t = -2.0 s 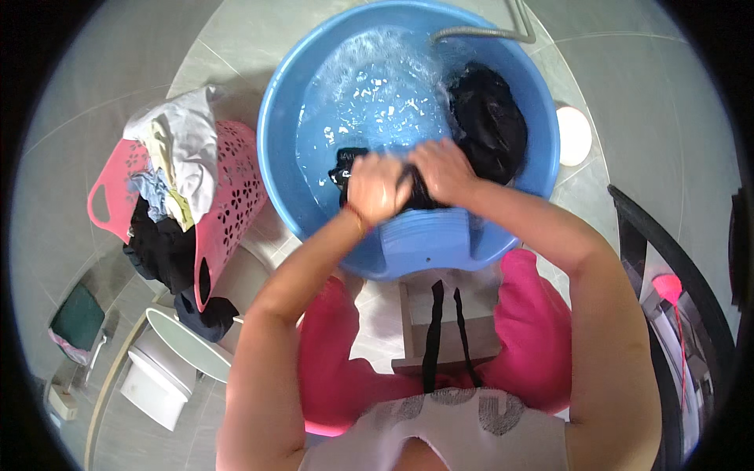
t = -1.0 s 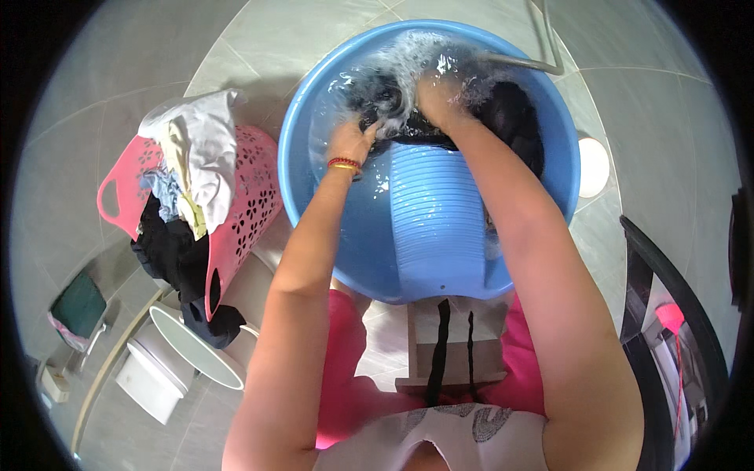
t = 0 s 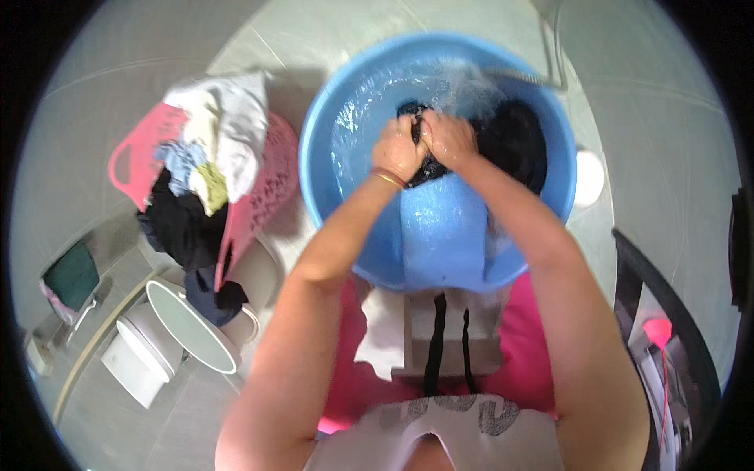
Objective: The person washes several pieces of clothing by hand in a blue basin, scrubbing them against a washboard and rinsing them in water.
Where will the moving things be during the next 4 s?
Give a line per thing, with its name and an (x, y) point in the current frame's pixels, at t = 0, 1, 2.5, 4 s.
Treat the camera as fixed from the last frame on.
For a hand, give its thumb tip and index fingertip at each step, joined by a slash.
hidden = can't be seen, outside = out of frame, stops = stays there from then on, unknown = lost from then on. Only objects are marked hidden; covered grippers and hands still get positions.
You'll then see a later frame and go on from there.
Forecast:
black garment: (426, 147) (422, 127) (429, 201) (426, 142)
left hand: (426, 144)/(414, 126) (414, 133)/(383, 97) (420, 215)/(414, 199) (402, 139)/(397, 143)
right hand: (422, 137)/(429, 131) (430, 128)/(440, 98) (440, 206)/(440, 192) (447, 143)/(441, 116)

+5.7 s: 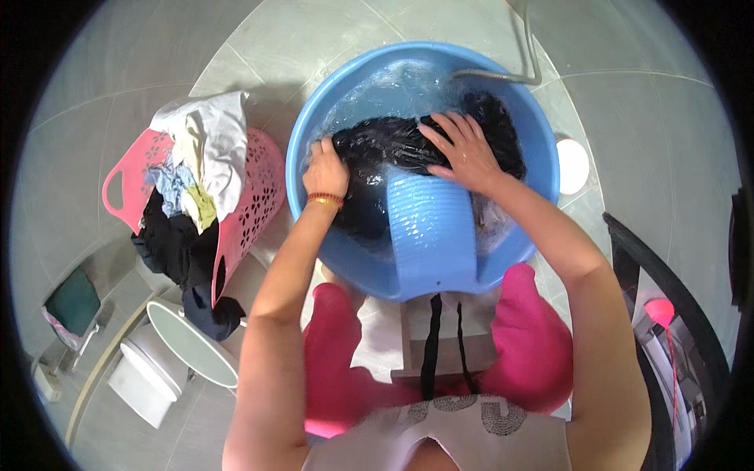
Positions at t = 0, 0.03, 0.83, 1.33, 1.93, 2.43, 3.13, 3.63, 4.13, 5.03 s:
black garment: (398, 144) (398, 144) (412, 171) (418, 172) (424, 193) (422, 135) (418, 140) (390, 411) (419, 265) (444, 347)
left hand: (339, 157)/(331, 143) (345, 155)/(338, 136) (399, 142)/(383, 106) (407, 180)/(399, 161) (410, 201)/(409, 179) (414, 157)/(406, 113) (401, 161)/(396, 148) unknown
right hand: (432, 160)/(424, 120) (435, 159)/(427, 120) (421, 150)/(424, 124) (421, 174)/(421, 151) (428, 199)/(426, 179) (444, 138)/(438, 118) (440, 166)/(454, 134) (409, 230)/(402, 216) (458, 292)/(411, 289) (489, 400)/(437, 390)

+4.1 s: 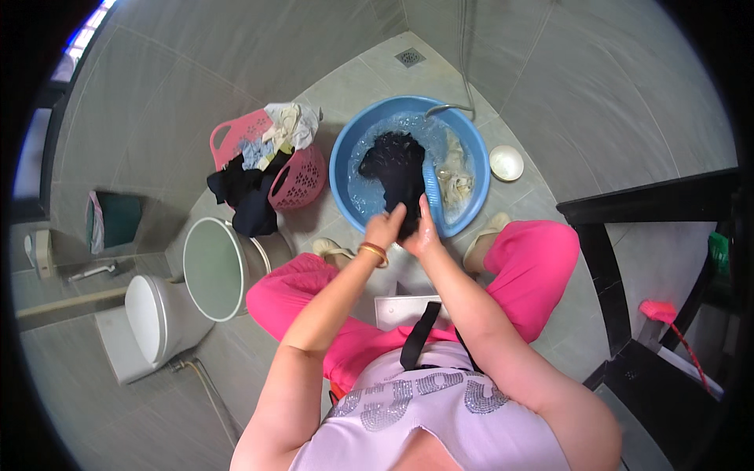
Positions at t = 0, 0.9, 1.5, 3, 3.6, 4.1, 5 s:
black garment: (398, 174) (409, 199) (399, 188) (401, 178) (416, 201) (416, 178) (422, 205)
left hand: (403, 210)/(397, 219) (381, 169)/(412, 161) (398, 176)/(402, 184) (430, 182)/(426, 191) (428, 214)/(434, 219) (446, 178)/(435, 171) (417, 177)/(421, 181)
right hand: (422, 196)/(395, 201) (436, 209)/(403, 213) (430, 213)/(425, 193) (409, 253)/(409, 249) (444, 202)/(432, 204) (445, 174)/(426, 175) (419, 218)/(410, 226)

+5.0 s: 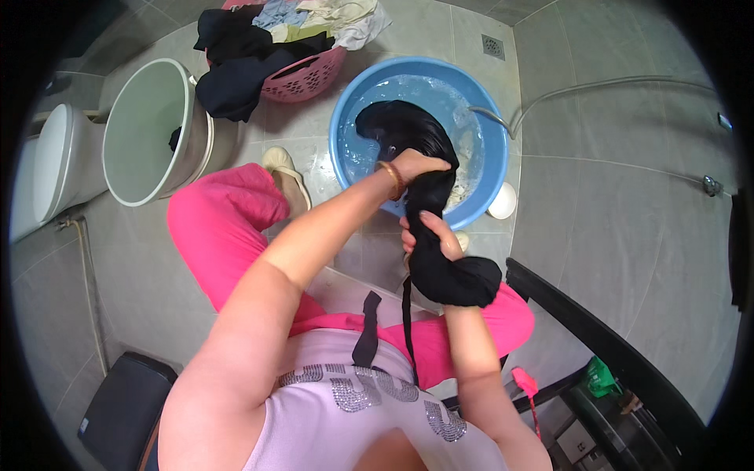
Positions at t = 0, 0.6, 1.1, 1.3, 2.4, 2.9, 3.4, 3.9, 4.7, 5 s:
black garment: (429, 198) (409, 198) (417, 204) (416, 205) (420, 215) (414, 209) (398, 221) (420, 219) (412, 201) (401, 219)
left hand: (440, 165)/(437, 169) (424, 175)/(404, 178) (405, 155)/(435, 166) (432, 171)/(433, 182) (370, 162)/(391, 178) (434, 171)/(434, 167) (408, 175)/(387, 162) (376, 129)/(397, 163) (412, 157)/(400, 133) (394, 159)/(394, 167)
right hand: (424, 214)/(405, 212) (413, 195)/(392, 200) (434, 206)/(402, 197) (429, 206)/(404, 203) (438, 191)/(414, 186) (403, 209)/(394, 210) (413, 187)/(396, 181) (444, 194)/(419, 186) (388, 199)/(394, 192) (421, 175)/(394, 181)

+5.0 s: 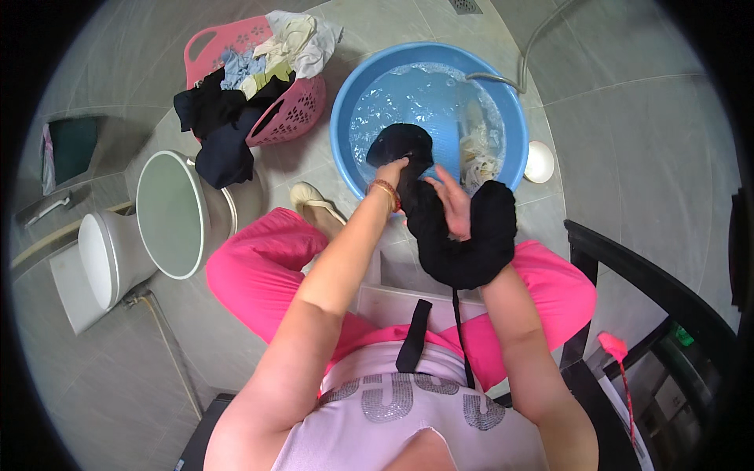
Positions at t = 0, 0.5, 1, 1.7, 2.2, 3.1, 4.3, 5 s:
black garment: (429, 218) (421, 229) (446, 234) (413, 209) (431, 191) (412, 194) (419, 208) (223, 196)
left hand: (402, 159)/(407, 166) (427, 184)/(416, 170) (384, 132)/(436, 127) (411, 140)/(392, 117) (433, 98)/(447, 117) (419, 110)/(408, 114) (382, 168)/(383, 168) (165, 234)/(156, 198)
right hand: (430, 168)/(408, 182) (439, 169)/(416, 187) (465, 178)/(437, 183) (399, 169)/(390, 182) (431, 150)/(421, 191) (376, 154)/(380, 154) (438, 196)/(468, 182) (232, 166)/(244, 139)

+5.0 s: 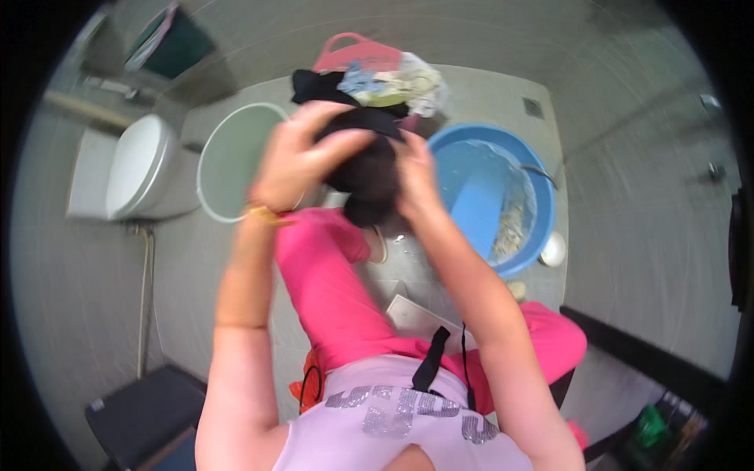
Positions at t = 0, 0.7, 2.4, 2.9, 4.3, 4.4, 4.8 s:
black garment: (365, 159) (269, 169) hidden hidden hidden hidden hidden
bunch of white, cream and green clothes: (415, 85) (415, 85) (519, 78) (494, 176) (474, 182) (458, 171) (476, 168)
left hand: (357, 143)/(352, 120) (374, 145)/(374, 135) outside (415, 186)/(413, 165) (448, 214)/(446, 202) (431, 201)/(427, 194) (442, 207)/(441, 202)
right hand: (385, 143)/(390, 133) (469, 213)/(462, 210) (500, 233)/(494, 234) (508, 212)/(515, 222) (461, 189)/(469, 182) (449, 177)/(453, 166) (461, 172)/(462, 169)

